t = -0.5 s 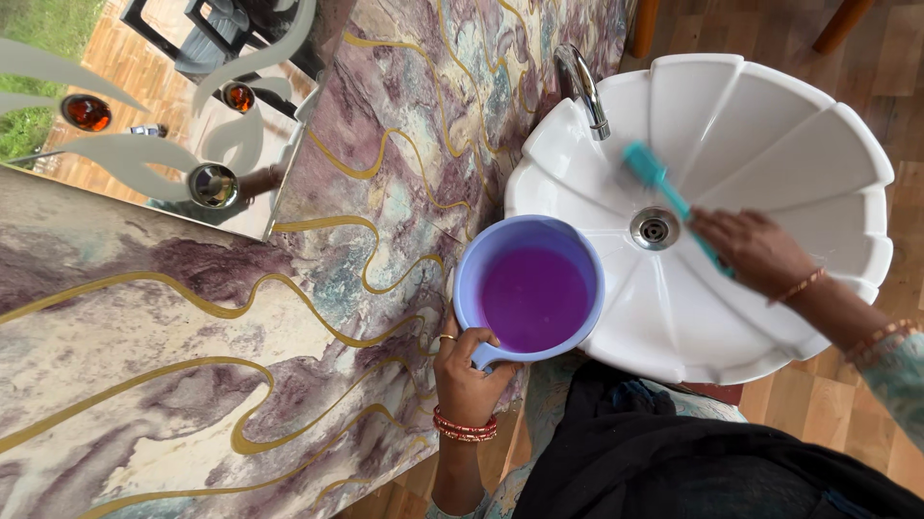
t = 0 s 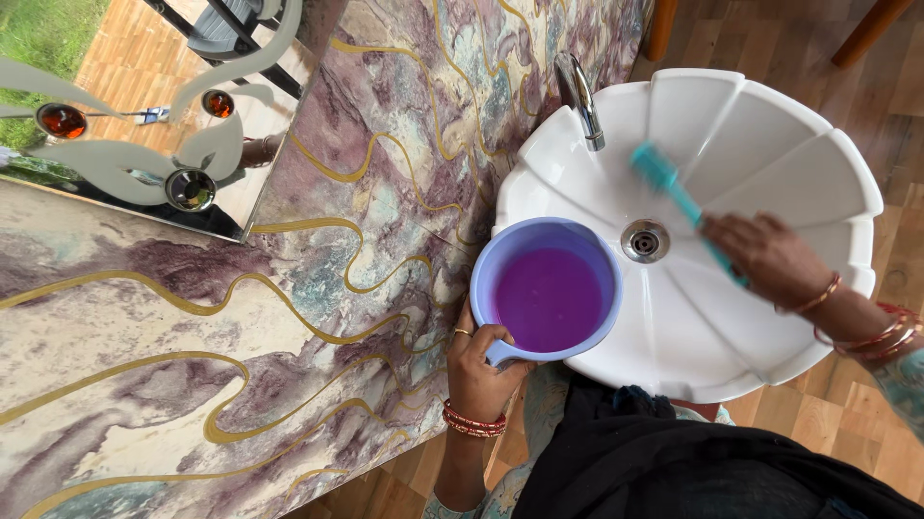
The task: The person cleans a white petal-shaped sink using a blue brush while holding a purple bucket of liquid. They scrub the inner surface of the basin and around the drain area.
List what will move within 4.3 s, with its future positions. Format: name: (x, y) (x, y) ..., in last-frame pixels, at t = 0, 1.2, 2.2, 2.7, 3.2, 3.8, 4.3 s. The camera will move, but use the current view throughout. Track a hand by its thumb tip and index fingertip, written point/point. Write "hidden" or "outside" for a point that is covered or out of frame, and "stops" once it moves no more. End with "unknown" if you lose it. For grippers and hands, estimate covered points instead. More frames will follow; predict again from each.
lavender plastic mug: (546, 290) (568, 313) (538, 389) (540, 421) (568, 412) (683, 291) (670, 272)
teal scrub brush: (689, 209) (765, 270) (724, 345) (697, 360) (693, 321) (865, 285) (792, 229)
left hand: (545, 358)/(511, 335) (562, 383)/(532, 365) (542, 460)/(507, 444) (545, 494)/(504, 478) (576, 484)/(541, 472) (706, 359)/(667, 356) (694, 337)/(659, 336)
right hand: (729, 260)/(701, 227) (784, 340)/(762, 297) (763, 370)/(716, 340) (730, 381)/(702, 355) (730, 338)/(701, 322) outside/(890, 264) (875, 202)/(832, 202)

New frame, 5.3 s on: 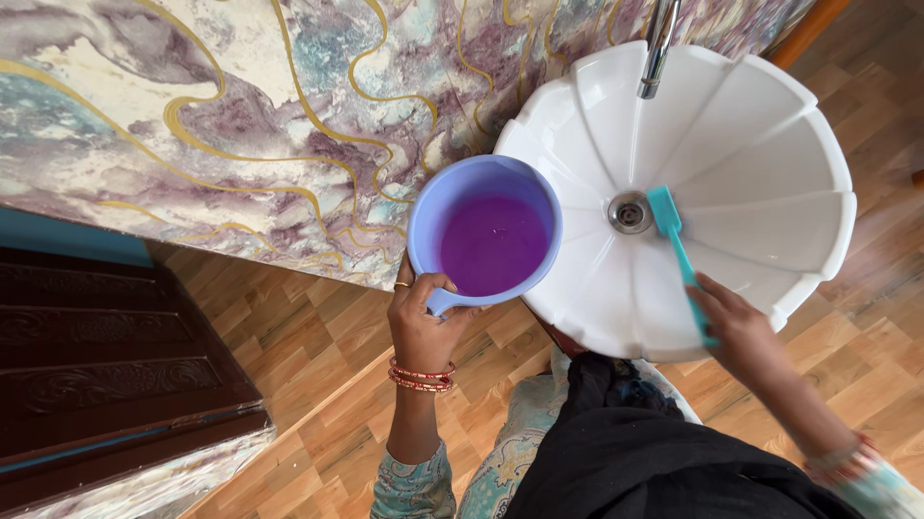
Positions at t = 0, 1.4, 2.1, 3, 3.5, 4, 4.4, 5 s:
lavender plastic mug: (485, 232) (517, 243) (547, 263) (542, 249) (534, 248) (563, 246) (670, 230) (768, 167)
teal scrub brush: (683, 262) (658, 355) (737, 353) (641, 291) (662, 256) (757, 254) (771, 241) (752, 281)
left hand: (484, 302)/(452, 285) (507, 312)/(479, 290) (528, 327)/(504, 300) (522, 315)/(497, 288) (515, 315)/(490, 288) (551, 312)/(523, 292) (665, 301)/(636, 286) (755, 244)/(726, 222)
right hand: (709, 328)/(689, 286) (701, 402)/(665, 352) (756, 404)/(730, 354) (669, 338)/(651, 297) (680, 303)/(663, 270) (755, 308)/(736, 275) (768, 284)/(746, 254) (837, 250)/(852, 183)

